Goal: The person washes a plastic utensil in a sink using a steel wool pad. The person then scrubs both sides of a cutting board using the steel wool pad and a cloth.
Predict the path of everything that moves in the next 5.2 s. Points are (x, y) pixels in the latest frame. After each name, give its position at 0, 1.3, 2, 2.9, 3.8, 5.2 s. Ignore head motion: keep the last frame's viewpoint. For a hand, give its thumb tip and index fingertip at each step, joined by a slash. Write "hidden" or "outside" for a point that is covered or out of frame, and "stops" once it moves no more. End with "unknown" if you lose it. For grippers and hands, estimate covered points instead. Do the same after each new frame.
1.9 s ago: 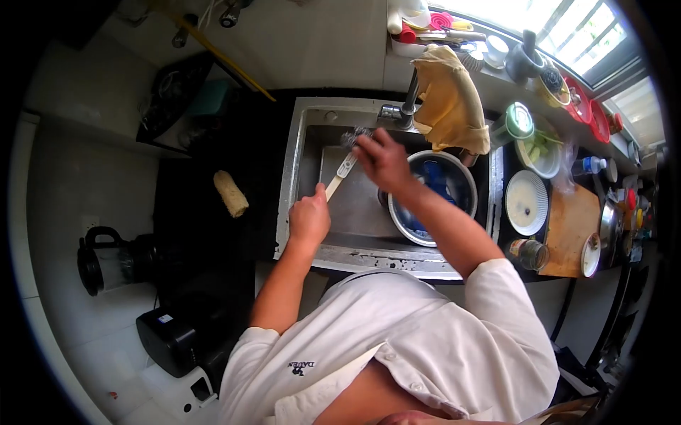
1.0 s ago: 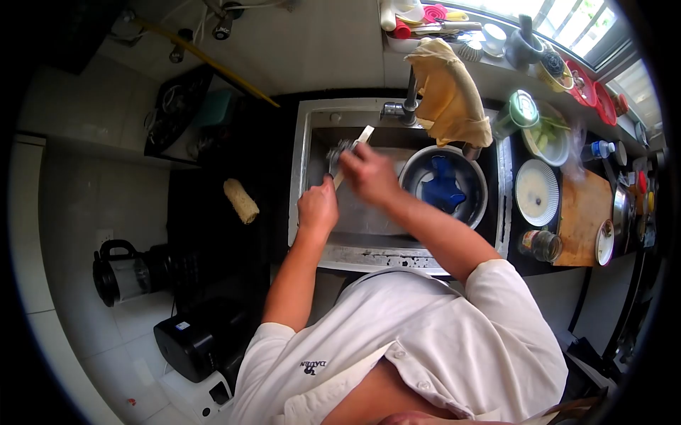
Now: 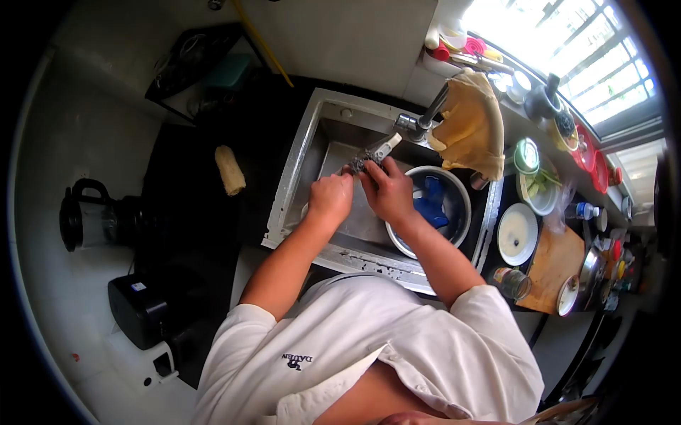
white plastic cutting board: (354, 171) (326, 157) (328, 157) (322, 175) (311, 173) (344, 159)
steel wool pad: (363, 163) (332, 136) (356, 147) (346, 120) (342, 116) (339, 148)
left hand: (343, 184)/(341, 187) (311, 171)/(312, 160) (310, 171)/(311, 163) (313, 190)/(307, 180) (302, 195)/(292, 186) (328, 182)/(324, 177)
right hand: (364, 175)/(367, 166) (330, 148)/(335, 138) (354, 162)/(356, 154) (344, 127)/(348, 118) (340, 119)/(347, 116) (339, 156)/(345, 147)

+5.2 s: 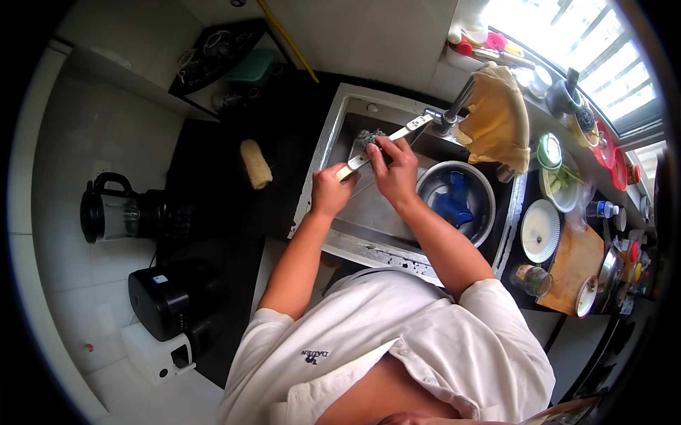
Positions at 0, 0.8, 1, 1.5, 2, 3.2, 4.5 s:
white plastic cutting board: (372, 152) (398, 158) (404, 152) (407, 146) (411, 157) (417, 167) (427, 181)
steel wool pad: (369, 140) (408, 137) (389, 153) (388, 150) (400, 152) (395, 174) (452, 165)
left hand: (357, 174)/(353, 169) (378, 178)/(375, 176) (379, 178)/(377, 176) (387, 174)/(383, 174) (389, 179)/(384, 180) (394, 188)/(390, 187) (405, 197)/(402, 191)
right hand: (369, 148)/(374, 139) (405, 147)/(408, 140) (394, 159)/(397, 151) (394, 157)/(397, 151) (396, 164)/(400, 159) (399, 176)/(402, 170) (447, 166)/(451, 161)

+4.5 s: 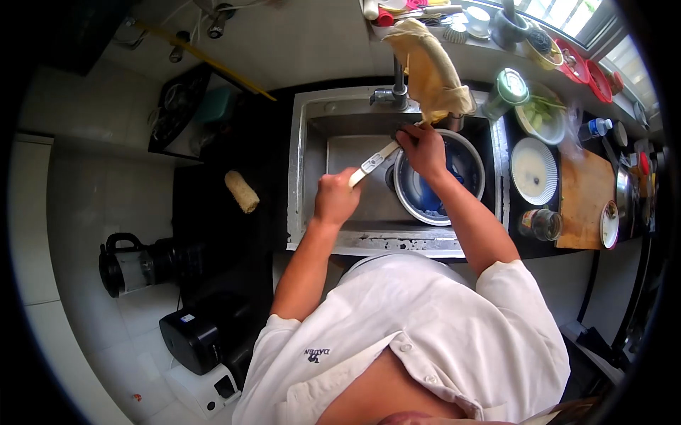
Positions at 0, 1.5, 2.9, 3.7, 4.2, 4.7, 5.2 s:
white plastic cutting board: (381, 157) (374, 168) (367, 161) (350, 165) (339, 163) (340, 161) (349, 168)
steel wool pad: (404, 134) (405, 121) (376, 141) (329, 172) (305, 190) (303, 196) (304, 199)
left hand: (364, 179)/(359, 174) (367, 174)/(369, 171) (361, 168)/(362, 164) (320, 214)/(315, 211) (314, 212)/(308, 213) (316, 210)/(307, 212) (321, 213)/(314, 216)
right hand: (398, 137)/(402, 130) (406, 128)/(410, 127) (382, 136)/(385, 133) (335, 175)/(338, 170) (313, 195)/(314, 189) (316, 196)/(313, 190) (312, 202)/(309, 196)

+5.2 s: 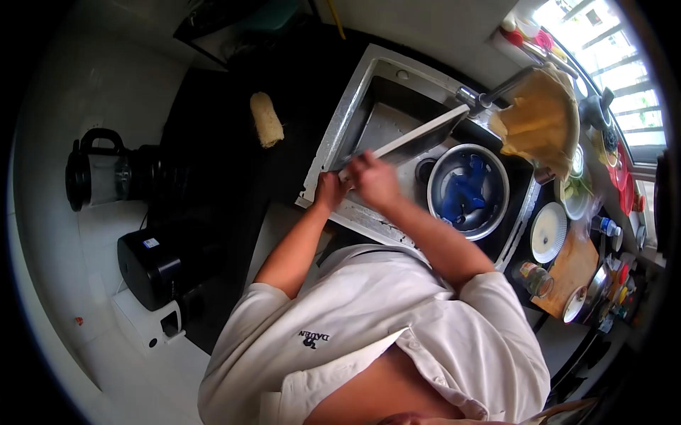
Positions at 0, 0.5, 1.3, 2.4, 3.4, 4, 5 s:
white plastic cutting board: (400, 147) (415, 140) (422, 175) (416, 166) (417, 169) (418, 168) (407, 167)
steel wool pad: (352, 164) (381, 151) (443, 153) (471, 143) (465, 149) (470, 150) (431, 154)
left hand: (350, 180)/(342, 180) (369, 184)/(361, 180) (418, 183)/(411, 178) (408, 174)/(399, 165) (412, 177)/(399, 169) (411, 179)/(399, 171) (412, 170)/(399, 162)
right hand: (360, 170)/(359, 163) (377, 161)/(379, 160) (447, 160)/(450, 155) (466, 150)/(466, 149) (473, 149)/(470, 148) (473, 151)/(468, 151) (434, 162)/(432, 160)

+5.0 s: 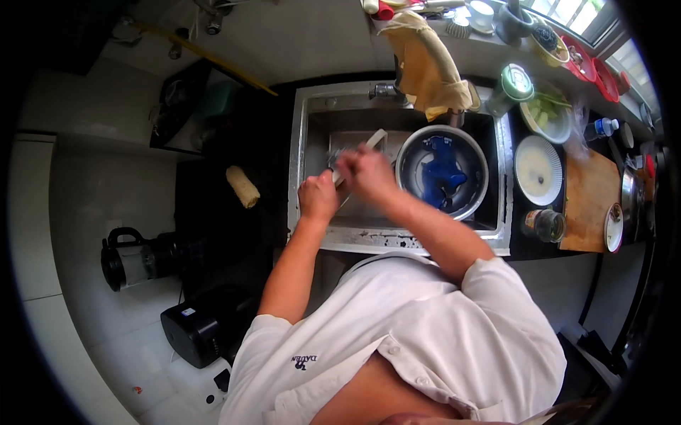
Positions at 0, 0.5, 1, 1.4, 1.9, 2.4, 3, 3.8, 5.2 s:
white plastic cutting board: (338, 178) (338, 177) (337, 173) (336, 172) (337, 173) (343, 167) (336, 174) (323, 189) (323, 181)
steel wool pad: (338, 159) (342, 153) (355, 138) (340, 151) (357, 143) (369, 125) (341, 147) (313, 167) (296, 187)
left hand: (344, 179)/(330, 178) (341, 182)/(326, 181) (341, 181)/(326, 179) (340, 179)/(326, 179) (342, 179)/(327, 179) (343, 179)/(327, 179) (340, 182)/(324, 176) (314, 207)/(307, 206) (314, 202)/(307, 202)
right hand: (342, 165)/(344, 163) (350, 157)/(352, 156) (351, 149)/(354, 146) (342, 154)/(345, 152) (357, 146)/(359, 143) (366, 136)/(368, 133) (347, 154)/(349, 151) (316, 173)/(318, 171) (302, 190)/(299, 183)

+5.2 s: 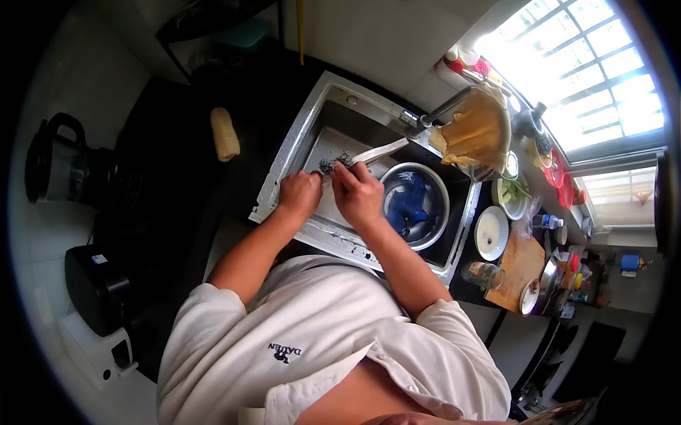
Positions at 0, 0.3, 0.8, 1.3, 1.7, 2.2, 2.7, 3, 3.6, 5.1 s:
white plastic cutting board: (340, 170) (342, 169) (348, 165) (349, 167) (357, 170) (349, 174) (356, 171) (364, 174) (399, 181) (386, 169)
steel wool pad: (335, 165) (377, 140) (339, 167) (393, 134) (411, 129) (387, 148) (418, 156) (426, 161) (445, 190) (383, 205)
left hand: (321, 187)/(313, 183) (320, 185)/(313, 182) (323, 188)/(316, 188) (324, 188)/(315, 185) (327, 194)/(318, 190) (326, 194)/(315, 190) (322, 192)/(312, 185) (329, 194)/(318, 188) (362, 192)/(355, 182) (374, 159)/(377, 157)
right hand: (340, 171)/(342, 163) (373, 150)/(373, 149) (349, 172)/(350, 166) (389, 142)/(390, 141) (401, 145)/(401, 145) (392, 151)/(394, 152) (418, 153)/(416, 151) (423, 158)/(424, 156) (454, 176)/(444, 181) (392, 200)/(383, 198)

